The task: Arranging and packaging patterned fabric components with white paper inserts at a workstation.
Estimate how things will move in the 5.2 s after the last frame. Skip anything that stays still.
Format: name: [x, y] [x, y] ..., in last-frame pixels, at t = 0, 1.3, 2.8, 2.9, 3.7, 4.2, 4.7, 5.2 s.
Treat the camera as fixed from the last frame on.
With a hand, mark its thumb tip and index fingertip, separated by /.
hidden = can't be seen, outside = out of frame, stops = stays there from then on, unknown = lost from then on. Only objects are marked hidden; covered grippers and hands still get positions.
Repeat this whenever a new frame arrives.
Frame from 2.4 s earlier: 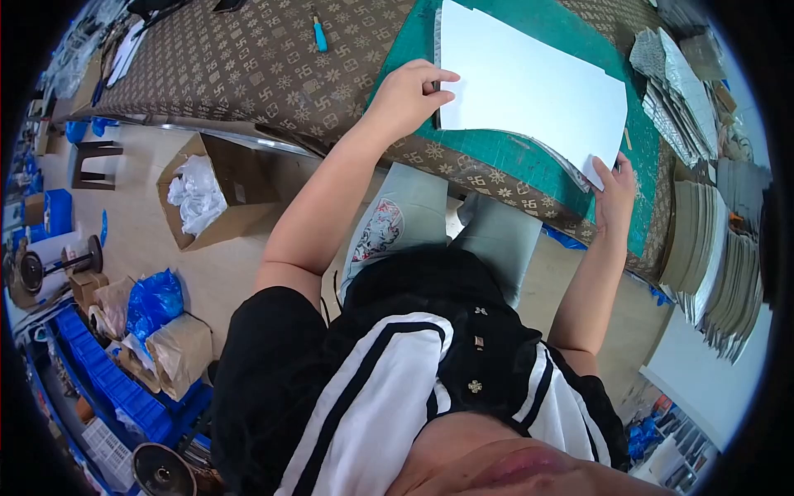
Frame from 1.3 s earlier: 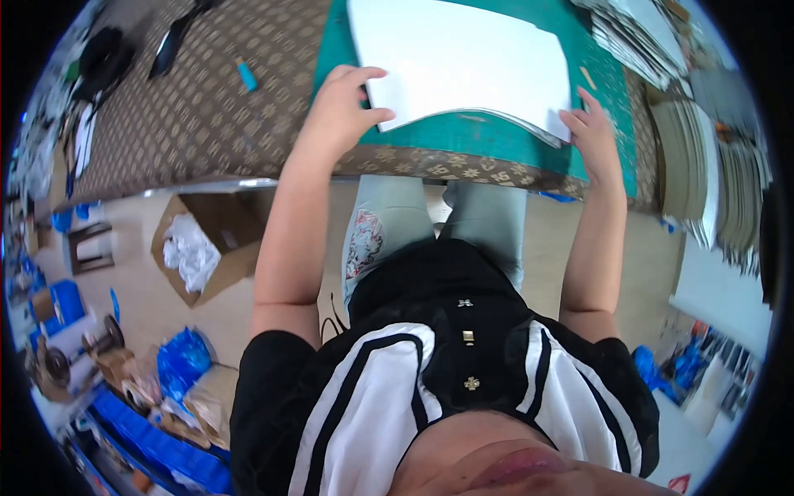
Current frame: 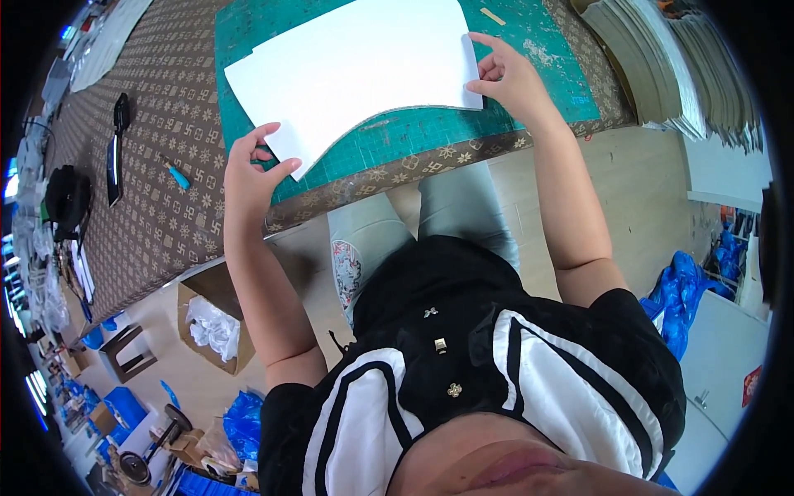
stack of white curved paper sheets: [357, 64] [349, 71] [337, 63] stops
gray metal stapler: [510, 64] [510, 64] [510, 64] [510, 64] [512, 67] [528, 51] [534, 48] [542, 68]
left hand: [296, 166]/[276, 130] [311, 159]/[291, 120] [403, 90]/[399, 53] [408, 94]/[404, 53] [427, 107]/[416, 48] [436, 107]/[419, 48] stops
right hand: [466, 86]/[468, 39] [466, 86]/[467, 82] [426, 84]/[432, 75] [429, 85]/[434, 73] [510, 82]/[521, 65] [526, 51]/[538, 48] [516, 39]/[526, 40] [550, 54]/[557, 43]

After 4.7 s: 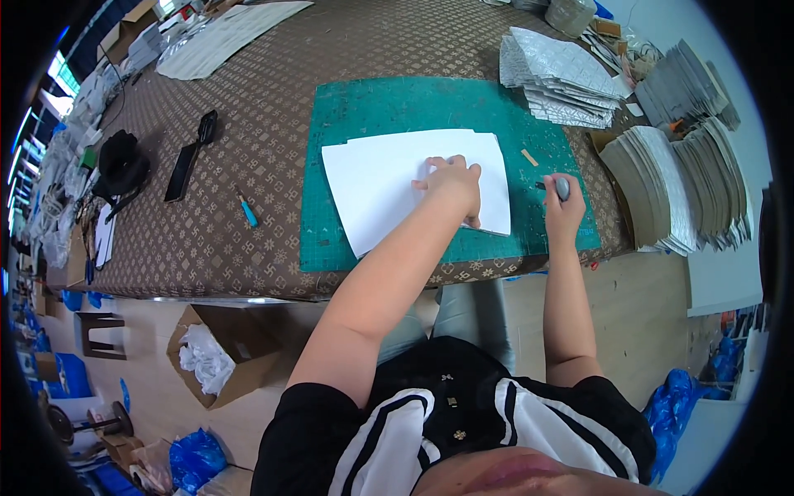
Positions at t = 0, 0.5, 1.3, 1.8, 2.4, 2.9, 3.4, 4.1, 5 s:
stack of white curved paper sheets: [407, 176] [406, 175] [409, 176] [406, 176] [405, 175] [404, 179] [403, 179] [390, 190] [375, 201]
gray metal stapler: [556, 187] [559, 204] [567, 214] [555, 217] [549, 223] [524, 221] [523, 220] [518, 221] [512, 216]
left hand: [473, 229]/[468, 175] [473, 229]/[468, 176] [468, 229]/[461, 172] [479, 221]/[471, 166] [493, 225]/[477, 167] [492, 220]/[477, 161] [488, 220]/[478, 160] [493, 227]/[478, 170] [488, 228]/[471, 169]
right hand: [544, 178]/[551, 180] [568, 192]/[575, 182] [577, 202]/[577, 196] [552, 207]/[562, 195] [546, 216]/[565, 197] [511, 220]/[528, 198] [510, 220]/[526, 197] [504, 219]/[526, 197] [502, 215]/[518, 199]

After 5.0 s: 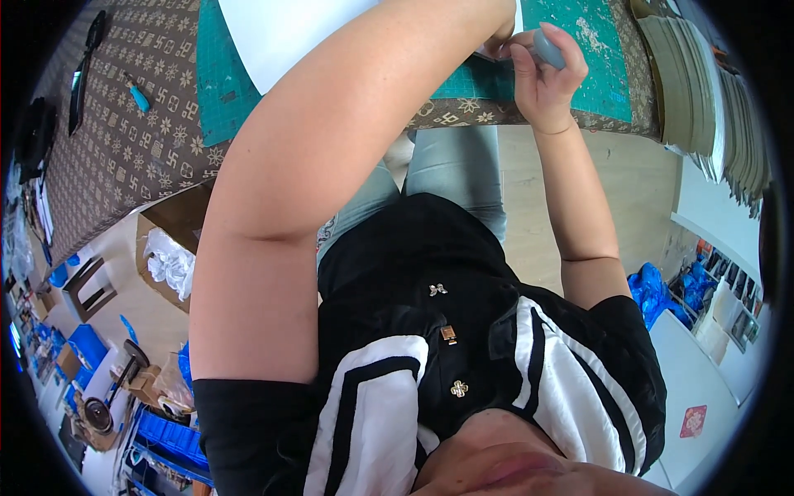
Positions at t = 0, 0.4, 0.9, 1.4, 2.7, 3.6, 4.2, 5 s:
stack of white curved paper sheets: [304, 22] [300, 22] [292, 18] [271, 23] [258, 23] [249, 23] [254, 28] [252, 33]
gray metal stapler: [536, 45] [535, 38] [571, 45] [525, 35] [531, 56] [527, 58] [510, 75] [543, 63]
left hand: [487, 56]/outside [498, 57]/outside [504, 57]/outside [493, 53]/outside [484, 36]/outside [473, 32]/outside [495, 55]/outside [490, 53]/outside
right hand: [510, 42]/[544, 25] [511, 43]/[542, 22] [563, 43]/[600, 3] [504, 38]/[518, 3] [496, 46]/[509, 9] [491, 46]/[501, 14] [497, 68]/[493, 54] [537, 63]/[538, 24]

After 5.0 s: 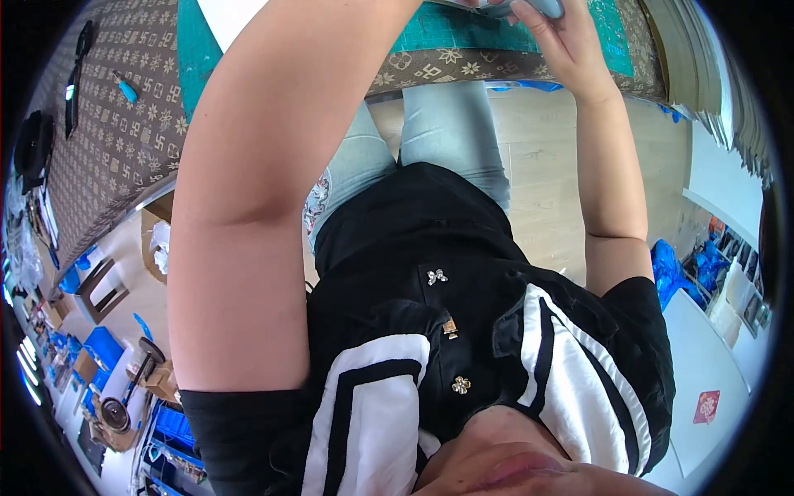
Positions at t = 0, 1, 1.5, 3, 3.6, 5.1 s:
stack of white curved paper sheets: [228, 15] [226, 6] [233, 4] outside [213, 7] [213, 12]
gray metal stapler: [524, 6] [502, 4] [517, 6] hidden hidden hidden
left hand: [470, 7]/outside [467, 4]/outside [469, 5]/outside outside outside outside
right hand: [518, 8]/outside [495, 5]/outside [514, 4]/outside outside outside outside

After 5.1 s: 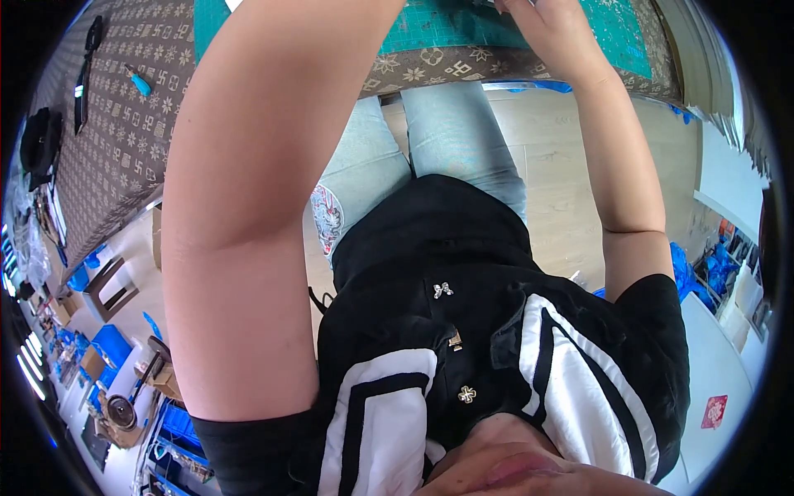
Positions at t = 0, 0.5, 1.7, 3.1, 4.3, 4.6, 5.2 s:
stack of white curved paper sheets: [232, 4] hidden hidden hidden [235, 6] outside outside
gray metal stapler: hidden hidden hidden hidden [515, 8] [489, 3] outside

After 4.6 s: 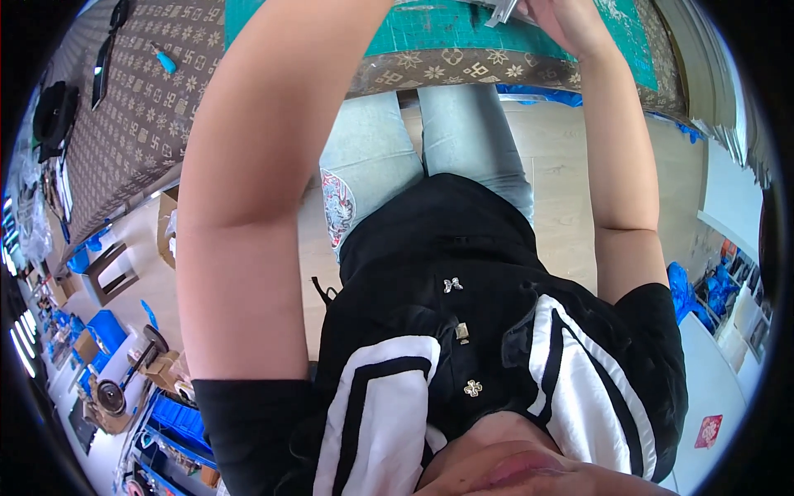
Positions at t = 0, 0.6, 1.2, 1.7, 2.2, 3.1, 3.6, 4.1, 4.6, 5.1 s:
stack of white curved paper sheets: [403, 2] outside [383, 0] [382, 2] [376, 5] [365, 9] [358, 12] stops
gray metal stapler: [504, 10] outside outside outside outside hidden hidden hidden hidden hidden

